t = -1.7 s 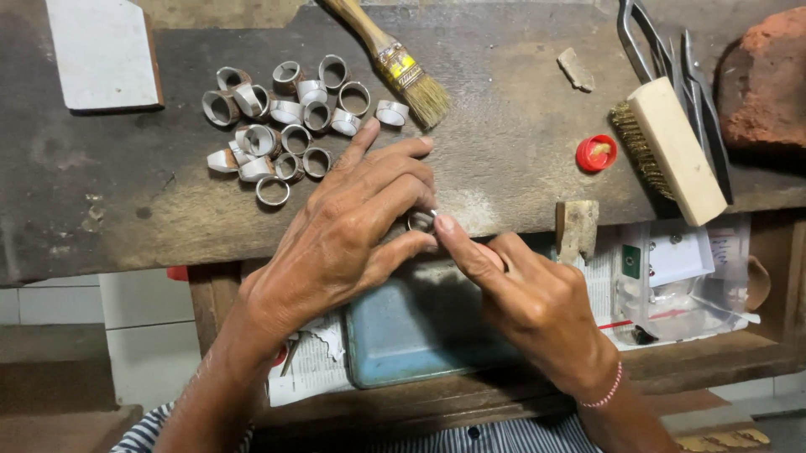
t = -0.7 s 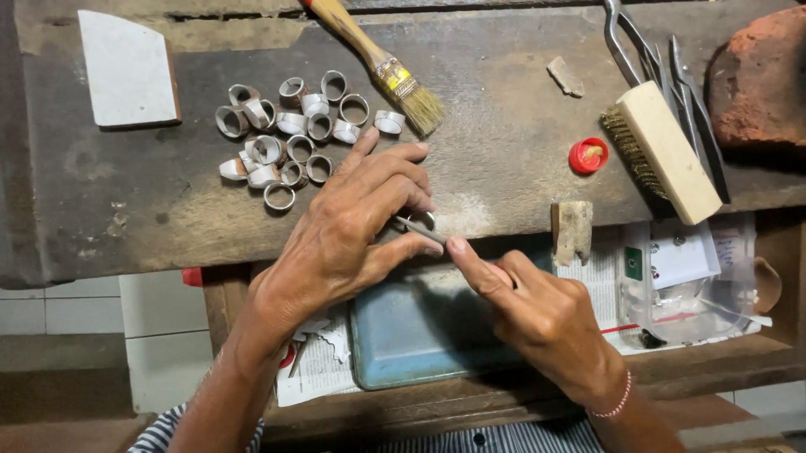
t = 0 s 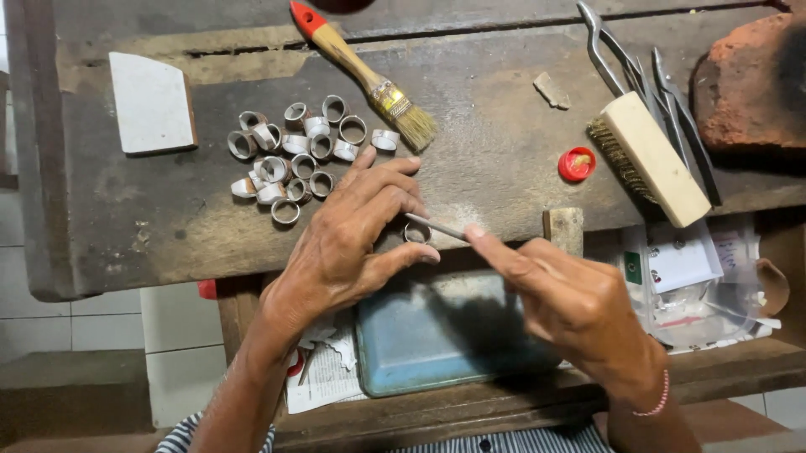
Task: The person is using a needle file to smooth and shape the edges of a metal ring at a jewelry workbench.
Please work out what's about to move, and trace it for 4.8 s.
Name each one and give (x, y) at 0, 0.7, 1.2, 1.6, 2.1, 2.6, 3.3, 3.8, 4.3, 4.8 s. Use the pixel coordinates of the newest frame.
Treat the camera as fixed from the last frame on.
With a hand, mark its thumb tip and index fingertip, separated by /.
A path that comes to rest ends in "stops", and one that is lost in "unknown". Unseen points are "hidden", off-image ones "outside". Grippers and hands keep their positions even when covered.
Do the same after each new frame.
patterned metal ring: (417, 233) (494, 281) (487, 279) (492, 285) (480, 291) (478, 289) (483, 288) (484, 290) (484, 297) (474, 286)
red-handled needle file: (451, 232) (492, 211) (484, 219) (480, 224) stops
left hand: (439, 254)/(420, 220) (504, 315)/(493, 268) (494, 304)/(480, 260) (482, 296)/(499, 265) (468, 283)/(489, 276) (484, 307)/(494, 272) (488, 307)/(487, 276) (494, 307)/(492, 277) (492, 304)/(496, 284) (484, 299)/(481, 270)
right hand: (530, 260)/(479, 233) (550, 228)/(513, 212) (552, 228)/(505, 216) (540, 241)/(499, 219) (546, 227)/(502, 217) (545, 227)/(498, 218) (538, 222)/(497, 217) (547, 228)/(499, 221) (543, 230)/(497, 223) (537, 234)/(498, 224)

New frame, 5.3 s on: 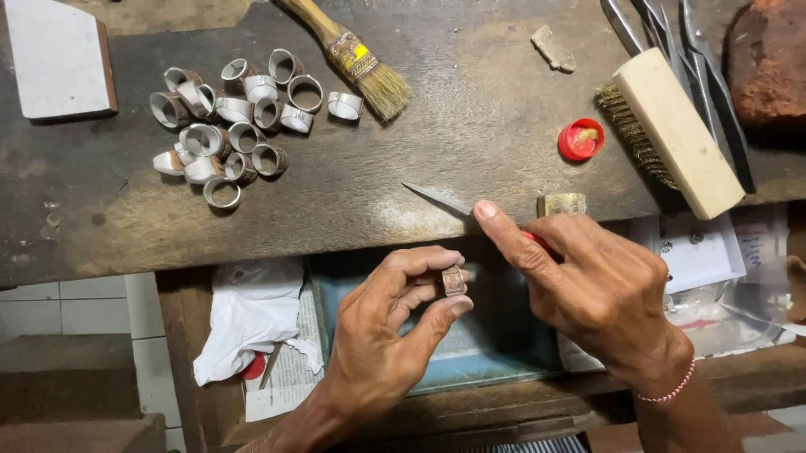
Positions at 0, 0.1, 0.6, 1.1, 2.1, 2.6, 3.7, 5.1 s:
patterned metal ring: (453, 281) (453, 280) (457, 280) (467, 294) (460, 309) (455, 301) (469, 305) (446, 286)
left hand: (465, 304)/(453, 260) (466, 304)/(455, 260) (466, 304)/(462, 263) (465, 314)/(474, 279) (455, 298)/(480, 293) (476, 329)/(481, 285) (472, 330)/(478, 282) (451, 305)/(449, 268)

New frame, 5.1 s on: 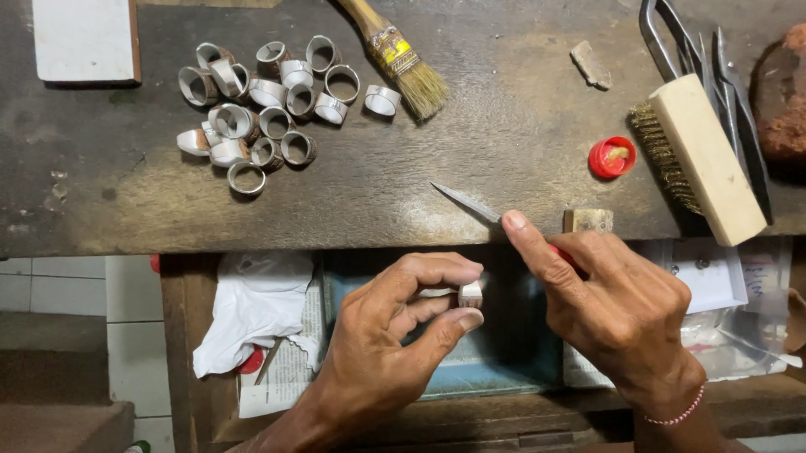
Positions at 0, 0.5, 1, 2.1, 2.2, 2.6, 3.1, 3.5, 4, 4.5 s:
patterned metal ring: (470, 294) (472, 287) (471, 287) (465, 285) (464, 287) (464, 279) (468, 280) (444, 239) (430, 224) (427, 232)
left hand: (474, 315)/(475, 277) (476, 312)/(470, 275) (478, 315)/(469, 270) (478, 319)/(461, 269) (480, 319)/(461, 269) (476, 311)/(459, 262) (478, 309)/(465, 261) (447, 258)/(452, 222) (446, 244)/(432, 194) (451, 243)/(421, 215)
right hand: (556, 238)/(510, 221) (570, 238)/(510, 220) (571, 246)/(510, 223) (574, 257)/(512, 232) (577, 259)/(509, 234) (579, 256)/(509, 231) (569, 253)/(509, 229) (571, 268)/(513, 234) (554, 267)/(507, 232) (547, 252)/(504, 228)

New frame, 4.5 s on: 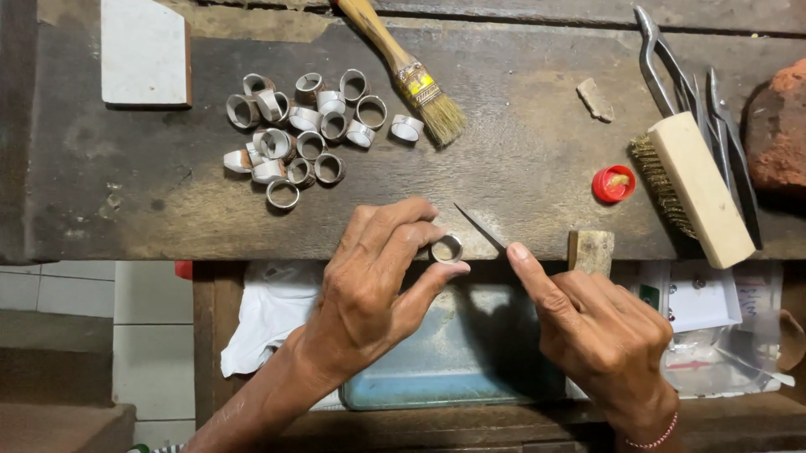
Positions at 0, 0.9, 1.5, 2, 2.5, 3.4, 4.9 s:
red-handled needle file: (495, 242) (495, 244) (498, 267) (475, 270) (467, 264) (465, 245) (473, 247)
right hand: (553, 271)/(514, 247) (548, 274)/(513, 249) (558, 304)/(520, 285) (567, 328)/(494, 289) (538, 297)/(479, 276) (536, 280)/(478, 254) (544, 289)/(488, 258)

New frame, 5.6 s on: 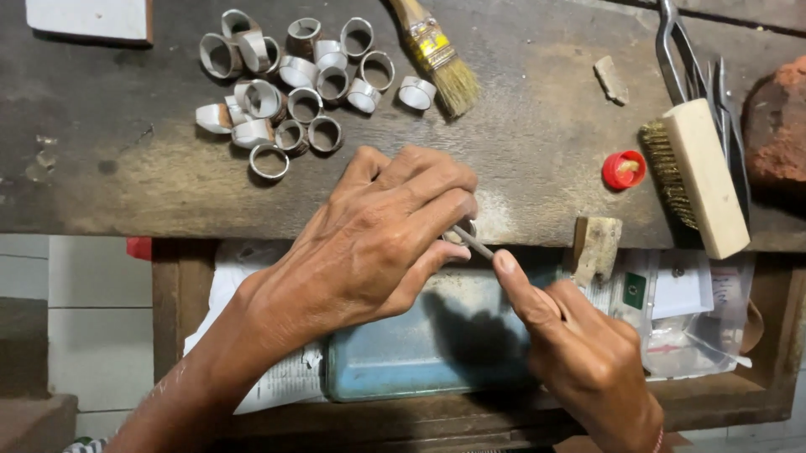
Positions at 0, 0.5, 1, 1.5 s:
right hand: (553, 292)/(506, 260) (550, 292)/(496, 257) (559, 291)/(496, 260) (567, 300)/(497, 261)

